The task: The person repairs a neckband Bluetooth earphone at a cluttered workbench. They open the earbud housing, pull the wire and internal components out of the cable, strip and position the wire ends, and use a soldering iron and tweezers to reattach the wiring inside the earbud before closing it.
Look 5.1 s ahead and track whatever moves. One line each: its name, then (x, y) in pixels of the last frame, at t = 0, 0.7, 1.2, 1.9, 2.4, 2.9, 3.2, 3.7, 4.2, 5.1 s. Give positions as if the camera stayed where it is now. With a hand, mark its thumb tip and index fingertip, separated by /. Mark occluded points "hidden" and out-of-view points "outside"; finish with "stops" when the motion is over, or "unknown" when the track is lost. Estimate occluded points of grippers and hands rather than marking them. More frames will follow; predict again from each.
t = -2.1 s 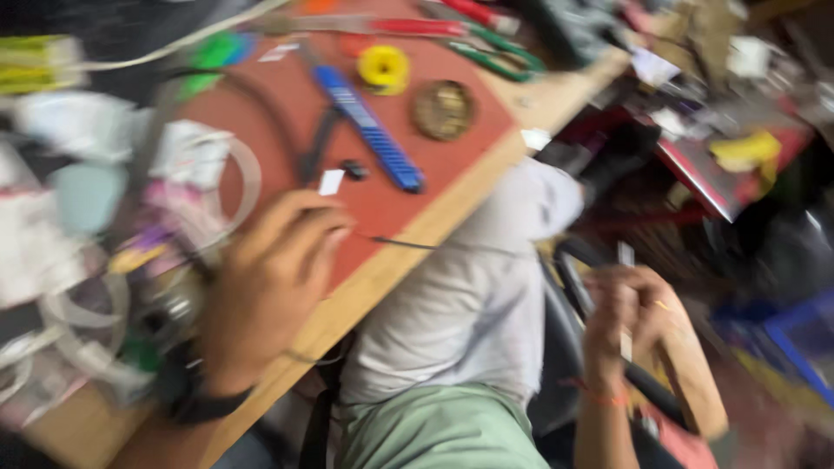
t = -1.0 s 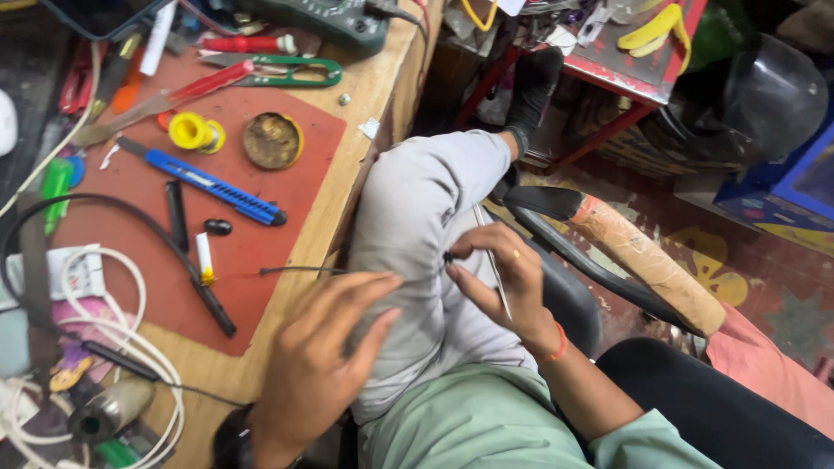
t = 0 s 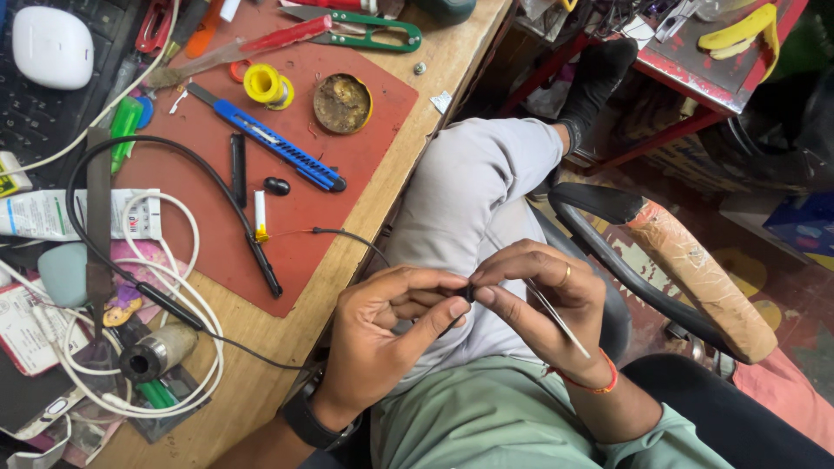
black neckband earphone: (193, 156) (193, 156) (193, 156) (193, 156) (193, 156) (193, 156) (193, 156) (205, 155) stops
black earbud on thin wire: (467, 292) (465, 315) (479, 330) (488, 339) (480, 334) (473, 327) (488, 333) (681, 294) (680, 215) (664, 228)
metal tweezers: (550, 310) (503, 308) (532, 341) (549, 302) (542, 329) (516, 315) (576, 301) (695, 273) (700, 236) (684, 244)
left hand: (455, 308)/(460, 281) (462, 329)/(466, 304) (472, 346)/(474, 317) (483, 355)/(491, 326) (469, 340)/(480, 324) (465, 333)/(474, 316) (475, 348)/(475, 315) (367, 303)/(375, 284) (312, 250)/(315, 240) (307, 245)/(311, 232)
right hand: (483, 292)/(488, 279) (483, 305)/(489, 298) (502, 325)/(503, 315) (508, 326)/(527, 321) (489, 330)/(506, 309) (489, 308)/(495, 313) (514, 323)/(510, 319) (704, 302)/(699, 281) (696, 224)/(689, 222) (674, 240)/(679, 229)

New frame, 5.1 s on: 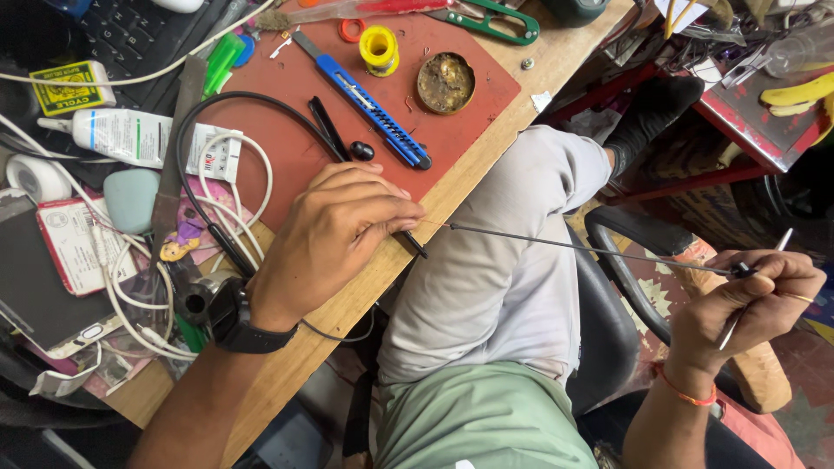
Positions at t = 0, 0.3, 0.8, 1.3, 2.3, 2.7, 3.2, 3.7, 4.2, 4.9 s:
black neckband earphone: (289, 112) (290, 111) (297, 108) (299, 108) (306, 112) (293, 111) (293, 125) (301, 123) (311, 123) (327, 122)
black earbud on thin wire: (740, 271) (736, 264) (631, 296) (516, 293) hidden hidden hidden hidden hidden hidden
metal tweezers: (755, 289) (762, 281) hidden hidden (470, 274) (474, 275) (481, 271) stops
left hand: (406, 222)/(411, 210) (406, 220)/(411, 208) (398, 258)/(407, 215) (370, 230)/(413, 189) (405, 230)/(393, 188) (402, 230)/(388, 189) (410, 246)/(400, 200) (406, 251)/(411, 214) (401, 244)/(402, 208) (400, 240)/(399, 202)
right hand: (750, 284)/(748, 274) (753, 269)/(752, 269) (644, 289)/(641, 291) (504, 266)/(496, 248) (426, 271)/(434, 270) (432, 276)/(436, 280) (440, 277)/(438, 277) (437, 280)/(442, 279) (432, 288)/(433, 258) (436, 283)/(442, 253)

